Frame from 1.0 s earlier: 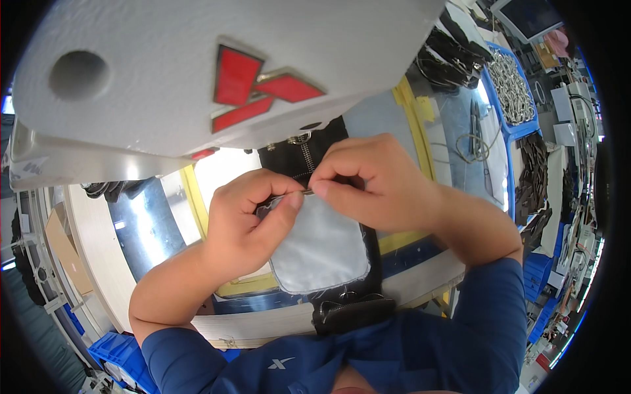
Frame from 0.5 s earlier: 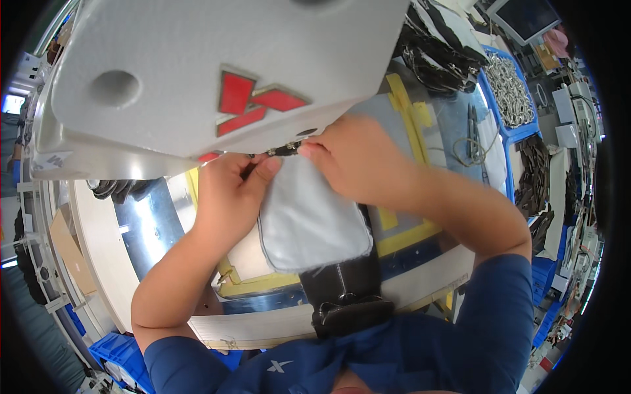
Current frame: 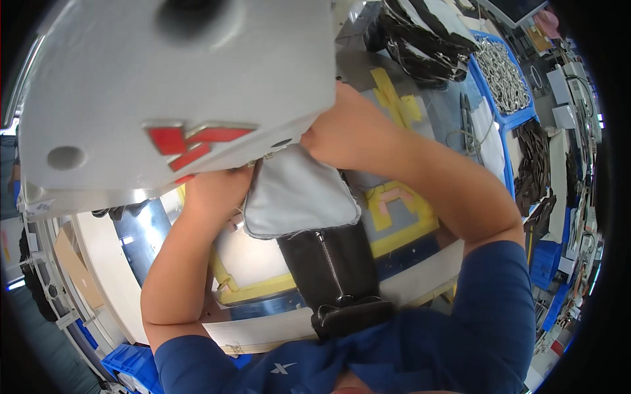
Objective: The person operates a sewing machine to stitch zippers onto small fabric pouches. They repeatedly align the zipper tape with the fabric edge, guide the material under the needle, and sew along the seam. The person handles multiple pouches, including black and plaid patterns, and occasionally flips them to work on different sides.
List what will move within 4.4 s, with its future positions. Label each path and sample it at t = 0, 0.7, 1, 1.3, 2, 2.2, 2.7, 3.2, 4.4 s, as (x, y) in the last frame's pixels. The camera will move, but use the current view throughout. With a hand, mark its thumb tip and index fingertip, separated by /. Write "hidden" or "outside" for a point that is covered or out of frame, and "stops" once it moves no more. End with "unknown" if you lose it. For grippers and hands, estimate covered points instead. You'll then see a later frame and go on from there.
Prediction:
gray-lined fabric panel: (298, 195) (287, 191) (295, 186) (301, 184) (317, 177) (318, 177) (309, 181) (312, 172) (292, 176)
left hand: (255, 154)/(249, 136) (245, 147)/(244, 130) (253, 149)/(244, 133) (255, 149)/(250, 129) (269, 154)/(260, 137) (268, 151)/(258, 134) (282, 241)/(259, 206) (312, 242)/(327, 190) (304, 255)/(304, 198)
right hand: (292, 129)/(305, 125) (293, 128)/(300, 124) (302, 124)/(313, 121) (303, 118)/(314, 115) (315, 119)/(307, 110) (317, 111)/(302, 100) (315, 121)/(322, 118) (306, 117)/(318, 113) (299, 131)/(290, 123)

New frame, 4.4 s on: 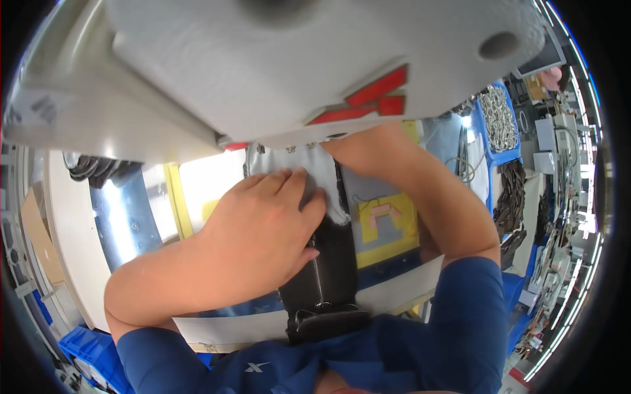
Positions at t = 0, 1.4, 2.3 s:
black zippered fabric strip: (326, 248) (326, 248) (381, 276)
gray-lined fabric panel: (306, 172) (323, 172) (435, 168)
left hand: (305, 254)/(314, 196) (321, 263)/(345, 205) (293, 343)/(316, 338)
right hand: (320, 130)/(310, 120) (339, 119)/(340, 115) (440, 192)/(453, 174)

